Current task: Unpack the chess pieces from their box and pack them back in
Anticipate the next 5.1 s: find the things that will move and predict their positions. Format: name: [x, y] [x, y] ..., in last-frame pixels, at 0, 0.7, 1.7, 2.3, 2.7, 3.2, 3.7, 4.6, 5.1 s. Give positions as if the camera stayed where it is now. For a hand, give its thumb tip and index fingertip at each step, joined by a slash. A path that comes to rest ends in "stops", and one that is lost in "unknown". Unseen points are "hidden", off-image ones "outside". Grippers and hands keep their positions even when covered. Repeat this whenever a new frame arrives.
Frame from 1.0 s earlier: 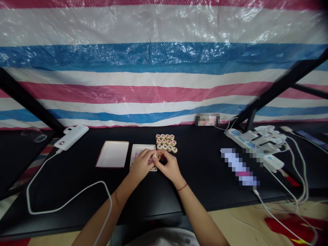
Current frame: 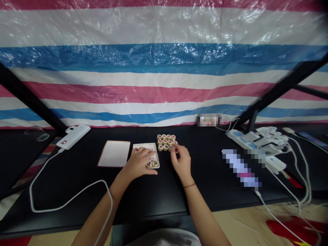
round wooden chess piece: hidden [136, 166] [151, 160] [164, 156] [162, 155] [162, 154] hidden hidden hidden
round wooden chess piece: hidden hidden hidden hidden [139, 151] [167, 152] [162, 154] stops
left hand: [155, 173]/[155, 154] [144, 171]/[137, 165] [153, 159]/[154, 148] [138, 163]/[139, 164] [143, 152]/[142, 152] [150, 151]/[150, 151] [145, 151]/[146, 153] [143, 152]/[144, 154] [142, 152]/[144, 153]
right hand: [173, 149]/[170, 146] [153, 154]/[154, 161] [150, 164]/[148, 158] [163, 156]/[163, 154] [162, 157]/[162, 152] [167, 155]/[168, 151] [163, 157]/[162, 154] unknown

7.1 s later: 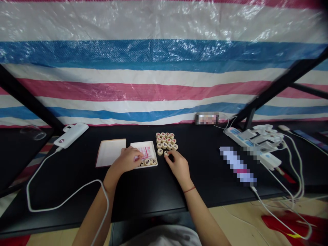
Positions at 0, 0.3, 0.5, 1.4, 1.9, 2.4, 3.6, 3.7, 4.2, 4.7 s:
round wooden chess piece: [147, 162] [147, 162] [147, 162] [147, 162] [147, 162] [147, 162] [172, 152] stops
round wooden chess piece: hidden hidden hidden hidden hidden hidden [144, 147] [144, 146] [158, 159] [180, 150]
left hand: [141, 158]/[143, 159] [141, 161]/[142, 162] [142, 161]/[141, 163] [153, 153]/[152, 152] [151, 155]/[152, 155] [147, 155]/[147, 161] [150, 149]/[149, 149] [149, 149]/[147, 145] [157, 159]/[162, 155] [153, 157]/[157, 151]
right hand: [167, 154]/[167, 154] [168, 153]/[167, 151] [168, 154]/[166, 152] [168, 155]/[169, 150] [167, 154]/[167, 150] [160, 158]/[162, 151] [171, 154]/[172, 154] [172, 154]/[173, 155] [160, 162]/[161, 155] [179, 153]/[180, 148]

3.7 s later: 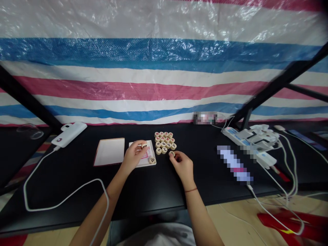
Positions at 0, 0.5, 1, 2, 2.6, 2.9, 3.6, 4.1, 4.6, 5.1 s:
round wooden chess piece: [143, 146] [157, 158] [178, 150] [169, 150] stops
round wooden chess piece: [152, 161] [152, 161] [152, 161] [152, 160] [152, 159] [153, 161] [178, 153] [175, 153] [175, 153] hidden
round wooden chess piece: hidden hidden hidden hidden hidden hidden [143, 146] [159, 159] [181, 151] [175, 151]
left hand: [148, 148]/[146, 145] [156, 158]/[161, 154] [152, 156]/[155, 150] [151, 165]/[150, 161] [152, 162]/[151, 162] [152, 161]/[152, 161] [145, 147]/[145, 143] [157, 159]/[163, 154] [157, 160]/[157, 152] [156, 162]/[152, 163]
right hand: [171, 153]/[172, 154] [159, 161]/[160, 154] [178, 152]/[178, 148] [170, 153]/[170, 151] [156, 165]/[153, 157] [155, 165]/[153, 157] [177, 153]/[178, 153] [160, 161]/[161, 156] [180, 152]/[180, 147] [175, 154]/[175, 150]

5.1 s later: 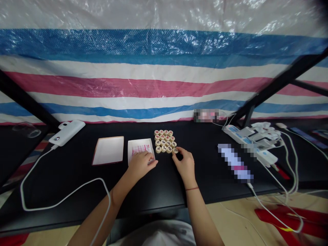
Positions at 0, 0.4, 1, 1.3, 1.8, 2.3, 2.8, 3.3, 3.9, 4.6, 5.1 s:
white box tray: [141, 152] [141, 152] [141, 152] [141, 152] [141, 152] [140, 150] [142, 145] stops
folded pink-lined chessboard sheet: [141, 149] [144, 151] [145, 151] [152, 164] [168, 170] [165, 165] [171, 164] stops
left hand: [155, 161]/[152, 162] [142, 147]/[141, 150] [139, 149]/[139, 150] [147, 159]/[149, 155] [134, 165]/[134, 157] [134, 161]/[132, 159] [132, 158]/[130, 151] [138, 163]/[140, 161] [144, 166]/[143, 172] [144, 166]/[141, 174] [144, 166]/[141, 174]
right hand: [175, 153]/[175, 149] [173, 154]/[171, 151] [156, 160]/[152, 156] [160, 163]/[159, 154] [170, 170]/[168, 165] [167, 166]/[166, 160] [144, 157]/[141, 157] [144, 162]/[145, 163] [148, 169]/[151, 171] stops

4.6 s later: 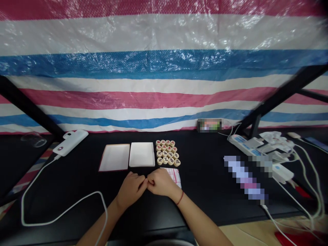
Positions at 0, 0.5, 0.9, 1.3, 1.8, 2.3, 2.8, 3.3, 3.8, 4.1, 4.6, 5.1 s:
white box tray: [142, 154] [142, 154] [142, 154] [142, 154] [142, 154] [141, 155] [141, 170] [134, 184] stops
red-edged box lid: [115, 157] [115, 157] [115, 157] [115, 157] [115, 157] [115, 157] [115, 157] [113, 159] [109, 156] [104, 156] stops
folded pink-lined chessboard sheet: [173, 177] [173, 177] [173, 177] [173, 177] [173, 177] [166, 176] [168, 182] [157, 171] [139, 172] [138, 172] [140, 176] [140, 176]
left hand: [145, 179]/[142, 187] [145, 178]/[142, 187] [145, 178]/[142, 187] [145, 178]/[142, 187] [145, 178]/[142, 186] [140, 171]/[143, 165] [140, 182]/[144, 181] [133, 154]/[134, 151] [128, 153]/[130, 150] [131, 156]/[134, 156] stops
right hand: [149, 182]/[153, 186] [148, 181]/[153, 186] [148, 181]/[152, 186] [149, 181]/[153, 186] [149, 181]/[154, 185] [162, 179]/[161, 181] [173, 187]/[170, 183] [162, 177]/[158, 176] [139, 182]/[140, 176] [138, 184]/[138, 174] [156, 151]/[154, 146] [155, 141]/[157, 141]

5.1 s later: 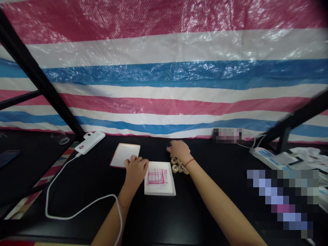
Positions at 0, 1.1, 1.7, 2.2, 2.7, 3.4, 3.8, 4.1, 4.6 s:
round wooden chess piece: [170, 148] [156, 165] [150, 168] hidden hidden [151, 169] hidden hidden hidden
round wooden chess piece: hidden [178, 150] [178, 150] [177, 149] [176, 149] [161, 168] [157, 171] [164, 168] [157, 170]
left hand: [147, 162]/[147, 164] [150, 171]/[153, 164] [151, 170]/[152, 161] [154, 171]/[158, 164] [151, 171]/[156, 169] [150, 172]/[155, 165] [151, 174]/[155, 166] [157, 173]/[158, 166] [156, 175]/[159, 166]
right hand: [169, 148]/[172, 148] [160, 167]/[154, 164] [157, 168]/[153, 166] [177, 147]/[176, 143] [174, 149]/[176, 148] [161, 169]/[156, 163] [160, 174]/[155, 172] [166, 170]/[160, 165] [160, 174]/[155, 174]

